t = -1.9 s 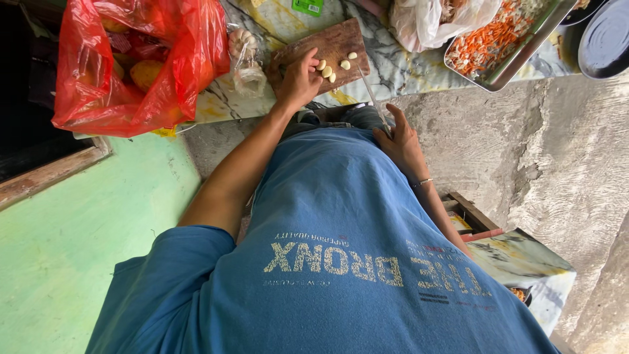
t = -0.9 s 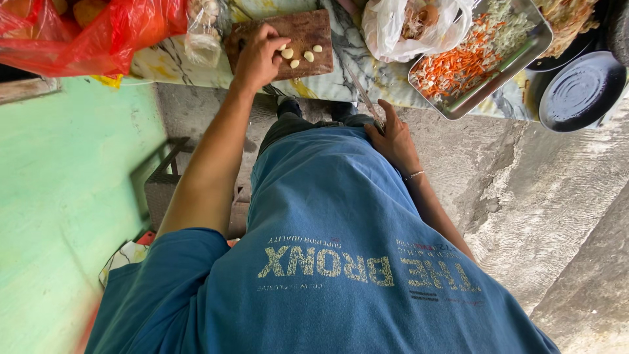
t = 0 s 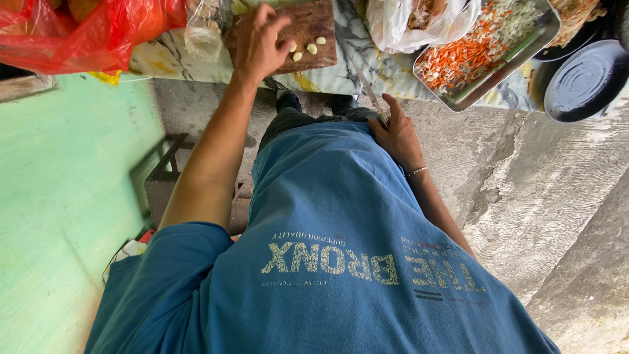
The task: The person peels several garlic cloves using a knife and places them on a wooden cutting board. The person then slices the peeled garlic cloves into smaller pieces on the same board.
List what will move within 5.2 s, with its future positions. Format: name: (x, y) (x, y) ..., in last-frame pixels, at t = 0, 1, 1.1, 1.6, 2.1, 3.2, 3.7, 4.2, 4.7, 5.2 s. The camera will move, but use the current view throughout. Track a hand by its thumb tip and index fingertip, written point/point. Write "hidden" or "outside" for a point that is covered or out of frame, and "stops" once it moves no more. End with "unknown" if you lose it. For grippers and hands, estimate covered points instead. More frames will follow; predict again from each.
kitchen knife: (371, 93) (366, 85) (366, 85) (366, 86) (367, 86) (368, 89) (374, 76) (386, 51) (404, 45) (406, 47)
peeled garlic clove: (270, 34) (268, 37) (268, 37) (268, 37) (268, 37) (285, 42) (325, 48) (362, 66) (376, 65) (377, 67)
peeled garlic clove: (312, 48) (312, 48) (312, 48) (312, 48) (313, 56) (342, 48) stops
left hand: (289, 40)/(281, 27) (291, 67)/(294, 50) (293, 66)/(299, 44) (299, 62)/(304, 42) (308, 55)/(310, 44) (287, 45)/(287, 28) (327, 54)/(327, 44) (363, 74)/(369, 54) (374, 72)/(382, 52) (377, 72)/(382, 49)
right hand: (371, 120)/(385, 95) (368, 114)/(380, 85) (368, 114)/(380, 85) (368, 114)/(380, 86) (369, 114)/(382, 88) (369, 115)/(381, 90) (382, 98)/(378, 70) (414, 94)/(402, 56) (436, 93)/(426, 47) (436, 94)/(428, 51)

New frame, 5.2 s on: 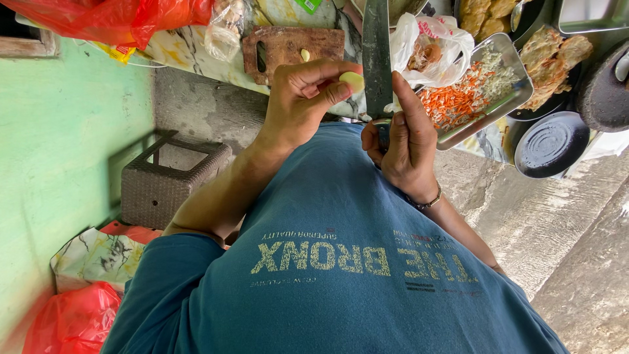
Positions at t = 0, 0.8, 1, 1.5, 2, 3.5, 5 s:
kitchen knife: (377, 69) (372, 72) (372, 71) (360, 76) (346, 79) (293, 98) (308, 93)
peeled garlic clove: (351, 82) (348, 88) (348, 87) (341, 90) (333, 95) (292, 71) (292, 73)
left hand: (352, 86)/(358, 67) (348, 92)/(352, 73) (346, 94)/(352, 73) (338, 96)/(339, 79) (328, 100)/(329, 82) (266, 85)/(291, 56) (277, 92)/(288, 77)
right hand: (400, 113)/(396, 75) (394, 115)/(390, 81) (394, 115)/(390, 77) (385, 125)/(379, 88) (373, 130)/(363, 95) (301, 102)/(302, 102) (319, 108)/(323, 119)

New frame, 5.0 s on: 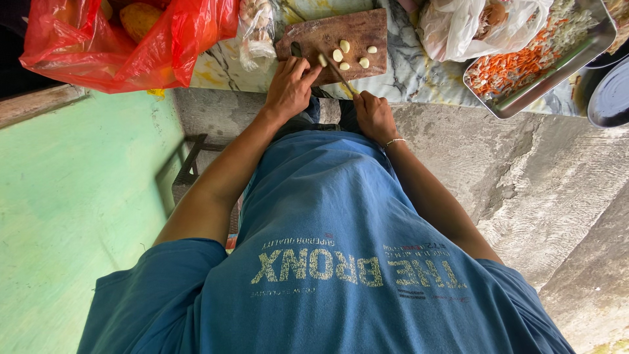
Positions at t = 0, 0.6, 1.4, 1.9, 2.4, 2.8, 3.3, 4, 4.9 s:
kitchen knife: (341, 79) (360, 81) (361, 79) (353, 77) (370, 79) (385, 80) (426, 89) (587, 157) outside
wooden cutting board: (333, 47) (333, 47) (333, 47) (333, 47) (335, 39) (338, 36) (358, 72) outside outside
peeled garlic clove: (322, 60) (325, 52) (322, 52) (319, 48) (321, 41) (321, 41) (320, 68) (556, 106) outside
peeled garlic clove: (345, 46) (345, 46) (345, 46) (345, 46) (345, 46) (345, 46) (350, 57) (615, 95) outside
peeled garlic clove: (344, 66) (344, 66) (344, 66) (344, 66) (344, 66) (344, 66) (354, 89) outside outside
peeled garlic clove: (365, 62) (365, 62) (365, 62) (365, 62) (365, 62) (365, 62) (379, 81) outside outside
peeled garlic clove: (371, 49) (371, 49) (371, 49) (371, 49) (371, 49) (371, 49) (376, 61) outside outside
peeled garlic clove: (337, 55) (337, 55) (337, 55) (337, 55) (337, 55) (337, 55) (354, 70) outside outside
left hand: (307, 83)/(317, 65) (311, 76)/(322, 58) (318, 71)/(331, 50) (316, 69)/(327, 51) (293, 60)/(265, 44) (287, 44)/(265, 31) (287, 84)/(286, 60) (498, 132)/(496, 122) outside
right hand: (355, 95)/(360, 104) (371, 90)/(375, 104) (371, 92)/(377, 105) (366, 93)/(372, 103) (381, 98)/(383, 101) (389, 104)/(389, 107) (430, 130)/(420, 129) (612, 184)/(603, 190) outside

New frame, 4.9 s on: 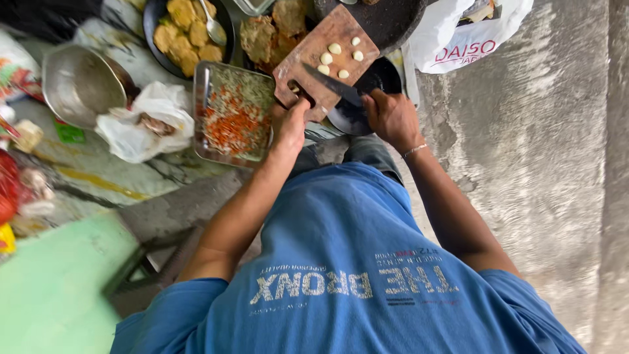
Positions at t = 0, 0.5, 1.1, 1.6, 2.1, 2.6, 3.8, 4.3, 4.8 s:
kitchen knife: (339, 88) (357, 40) (338, 63) (213, 135) (175, 181) (147, 161) (78, 179) (91, 174) (96, 170)
wooden cutting board: (326, 61) (315, 74) (285, 97) (141, 191) (105, 226) (98, 199) outside stops
red plastic bag of produce: (7, 187) (7, 187) (7, 187) (7, 187) (7, 187) (7, 187) (40, 190) outside outside
left hand: (308, 96)/(304, 86) (308, 113)/(298, 108) (289, 142)/(273, 133) (184, 216)/(176, 212) (147, 238)/(143, 231) (133, 210)/(130, 206) outside outside outside
right hand: (364, 98)/(375, 108) (379, 46)/(392, 52) (366, 71)/(371, 80) (243, 143)/(254, 152) (196, 182)/(211, 189) (167, 164)/(183, 170) (90, 200)/(106, 204) (102, 200)/(115, 204) (110, 196)/(125, 203)

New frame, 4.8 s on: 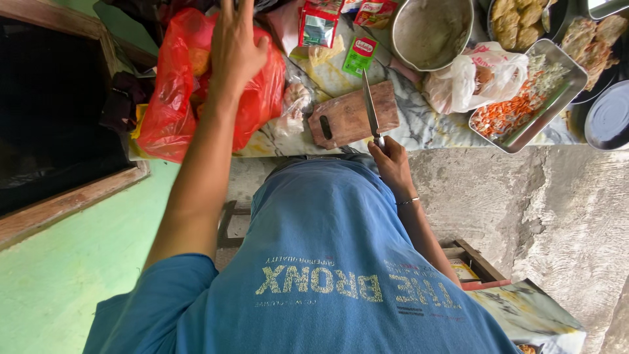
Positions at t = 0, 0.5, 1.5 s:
kitchen knife: (371, 110) (370, 106) (334, 108)
left hand: (263, 33)/outside (246, 26)/(238, 12) (236, 68)/(207, 34)
right hand: (371, 143)/(379, 156) (374, 136)/(382, 148) (344, 139)/(353, 149)

